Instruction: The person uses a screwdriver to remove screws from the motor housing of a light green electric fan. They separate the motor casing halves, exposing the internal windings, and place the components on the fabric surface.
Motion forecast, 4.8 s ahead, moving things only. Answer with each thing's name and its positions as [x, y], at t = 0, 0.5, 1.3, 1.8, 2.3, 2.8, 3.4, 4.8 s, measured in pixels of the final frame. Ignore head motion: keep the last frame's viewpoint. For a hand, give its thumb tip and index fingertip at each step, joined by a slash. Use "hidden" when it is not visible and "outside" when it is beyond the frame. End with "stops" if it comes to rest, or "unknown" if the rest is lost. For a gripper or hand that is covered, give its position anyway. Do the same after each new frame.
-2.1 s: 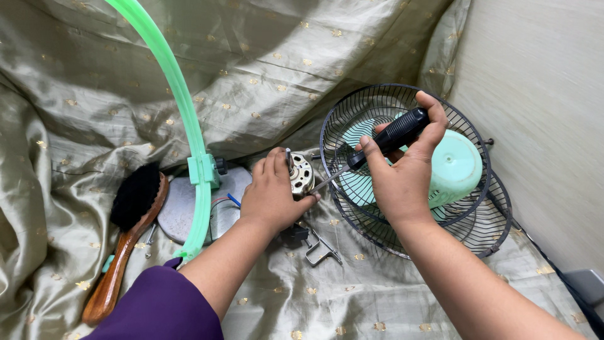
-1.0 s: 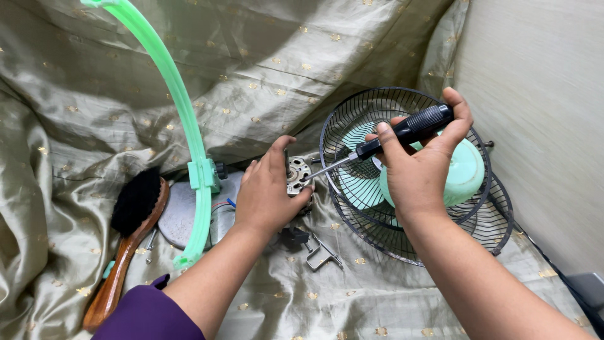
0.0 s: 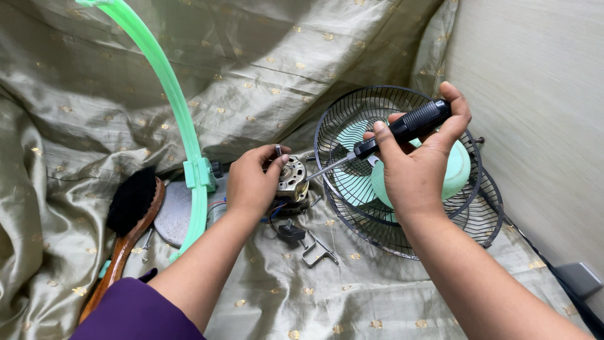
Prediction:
black-handled screwdriver: [389, 136] [392, 130] [373, 126] [369, 126] [351, 125] [340, 127] [340, 129] [326, 130]
wire fan guard with light green hub: [398, 157] [398, 157] [406, 157] [405, 157] [418, 173] stops
left hand: [285, 156]/[283, 149] [281, 142]/[286, 137] [293, 146]/[302, 151] [310, 195]/[276, 151] [289, 205]/[307, 164] [317, 206]/[290, 150] [315, 205]/[284, 151] [323, 199]/[286, 152]
right hand: [379, 130]/[442, 87] [382, 124]/[450, 78] [358, 125]/[434, 59] [353, 124]/[407, 70] [341, 133]/[385, 66] [330, 139]/[361, 75] [330, 142]/[361, 77] [306, 115]/[329, 76]

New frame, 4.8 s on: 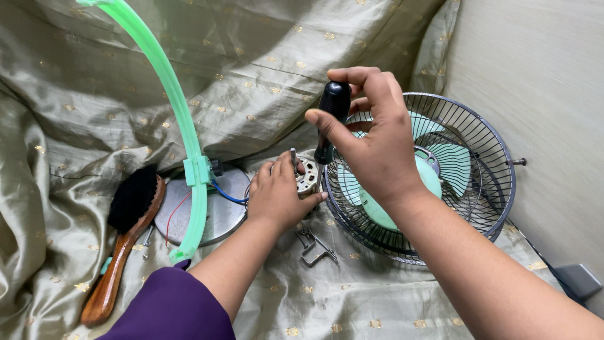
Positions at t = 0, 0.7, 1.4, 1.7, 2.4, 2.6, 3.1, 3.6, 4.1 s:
left hand: [325, 199]/[288, 152] [322, 203]/[286, 150] [324, 202]/[287, 150] [324, 201]/[287, 150] [316, 208]/[288, 151] [316, 208]/[288, 151] [323, 204]/[288, 152] [321, 210]/[287, 152] [316, 208]/[286, 152]
right hand: [309, 115]/[332, 75] [318, 102]/[332, 92] [334, 94]/[337, 76] [324, 93]/[331, 87] [347, 88]/[333, 74] [328, 86]/[328, 72] [340, 84]/[336, 68] [298, 144]/[324, 86] [297, 116]/[317, 100]

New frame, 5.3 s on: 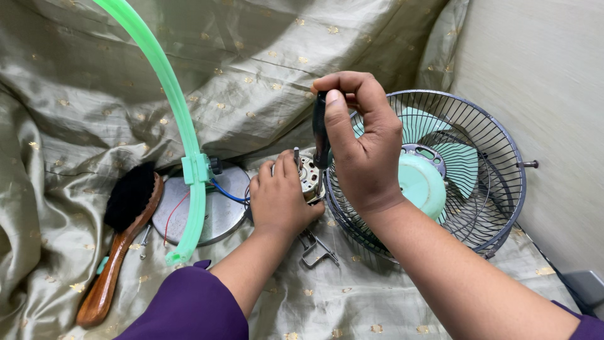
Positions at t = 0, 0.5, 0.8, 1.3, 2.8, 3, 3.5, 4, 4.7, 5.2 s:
black-handled screwdriver: [321, 137] [315, 134] [319, 130] [322, 132] [312, 134] [316, 130] [318, 129] [312, 128] [320, 132] [320, 131]
right hand: [329, 97]/[321, 89] [319, 98]/[313, 88] [303, 92]/[308, 82] [305, 90]/[311, 83] [312, 107]/[310, 91] [296, 115]/[310, 86] [304, 108]/[312, 87] [287, 114]/[305, 90] [295, 98]/[313, 84] [298, 102]/[304, 88]

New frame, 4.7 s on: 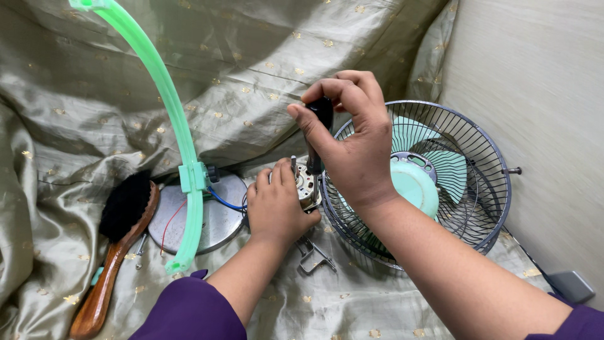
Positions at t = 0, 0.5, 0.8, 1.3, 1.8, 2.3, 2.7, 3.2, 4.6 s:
black-handled screwdriver: [316, 141] [316, 140] [316, 143] [336, 147] [333, 149] [336, 149] [336, 149] [330, 151] [316, 144]
right hand: [292, 108]/[309, 96] [295, 113]/[300, 100] [323, 110]/[308, 102] [315, 145]/[334, 112] [312, 146]/[331, 112] [315, 146]/[335, 114] [314, 146]/[334, 114] [311, 148]/[329, 118] [297, 110]/[307, 101]

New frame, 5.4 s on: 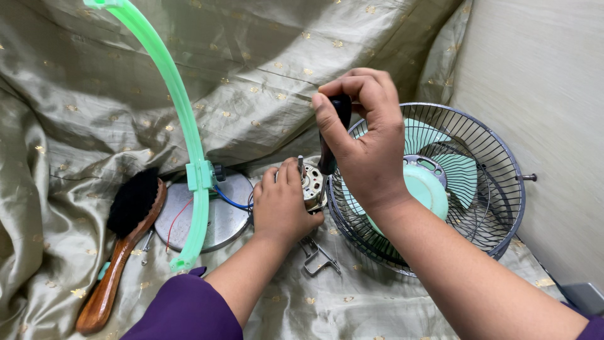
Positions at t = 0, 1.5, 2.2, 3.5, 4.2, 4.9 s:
black-handled screwdriver: [330, 139] [337, 149] stops
right hand: [315, 97]/[325, 90] [317, 151]/[339, 113] [322, 150]/[345, 118] [325, 147]/[349, 115] [323, 147]/[347, 116] [321, 149]/[343, 113]

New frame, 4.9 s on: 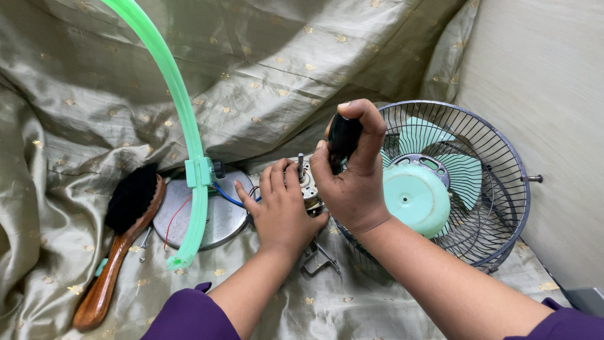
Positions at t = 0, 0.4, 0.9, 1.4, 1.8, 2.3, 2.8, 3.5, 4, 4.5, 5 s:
black-handled screwdriver: [341, 146] [341, 147] [346, 144] [346, 143] [349, 141] [338, 131] [328, 136] [336, 132] [336, 133] [328, 131] [323, 132]
right hand: [322, 147]/[344, 110] [322, 148]/[346, 112] [326, 145]/[352, 112] [326, 145]/[352, 112] [329, 144]/[356, 110] [318, 119]/[338, 91] [336, 80]/[332, 84] [323, 88]/[335, 81] [325, 86]/[334, 82] [315, 97]/[318, 82] [312, 101]/[309, 81]

